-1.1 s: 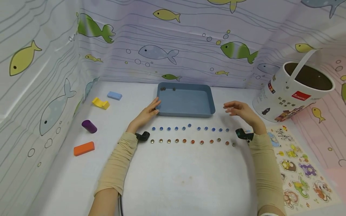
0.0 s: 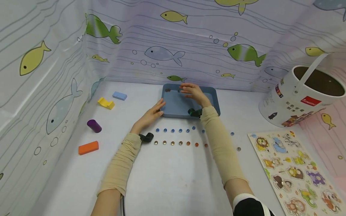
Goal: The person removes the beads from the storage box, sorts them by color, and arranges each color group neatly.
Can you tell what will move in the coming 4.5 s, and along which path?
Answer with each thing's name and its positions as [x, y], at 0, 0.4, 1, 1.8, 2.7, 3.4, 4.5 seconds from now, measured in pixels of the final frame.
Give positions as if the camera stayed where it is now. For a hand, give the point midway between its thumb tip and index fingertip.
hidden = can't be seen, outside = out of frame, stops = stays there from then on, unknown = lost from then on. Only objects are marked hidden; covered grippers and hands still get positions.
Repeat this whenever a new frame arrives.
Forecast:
brownish glass bead: [179, 91] [178, 92] [176, 93] [182, 98] [213, 102] [240, 128] [245, 149]
right hand: [179, 86] [175, 86] [173, 93] [179, 92] [211, 98] [237, 124] [240, 148]

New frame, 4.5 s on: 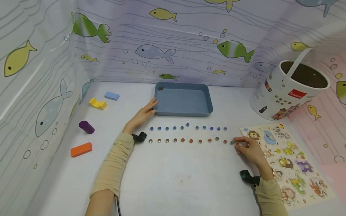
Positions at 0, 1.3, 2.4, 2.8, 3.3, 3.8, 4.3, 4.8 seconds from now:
brownish glass bead: [162, 88] [162, 88] [162, 88] [162, 90] [162, 92] [169, 95] [177, 96] [207, 105]
right hand: [232, 143] [228, 112] [160, 86] [156, 86] [159, 92] [165, 93] [173, 90] [204, 101]

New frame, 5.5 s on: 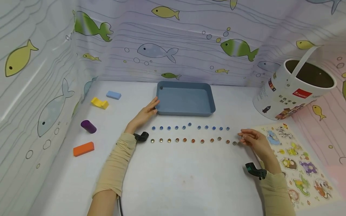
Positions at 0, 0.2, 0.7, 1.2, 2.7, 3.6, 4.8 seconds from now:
brownish glass bead: [161, 88] [161, 88] [161, 88] [161, 88] hidden [158, 96] [210, 119]
right hand: [238, 133] [240, 137] [240, 139] [244, 133] [160, 85] [154, 92] [208, 118]

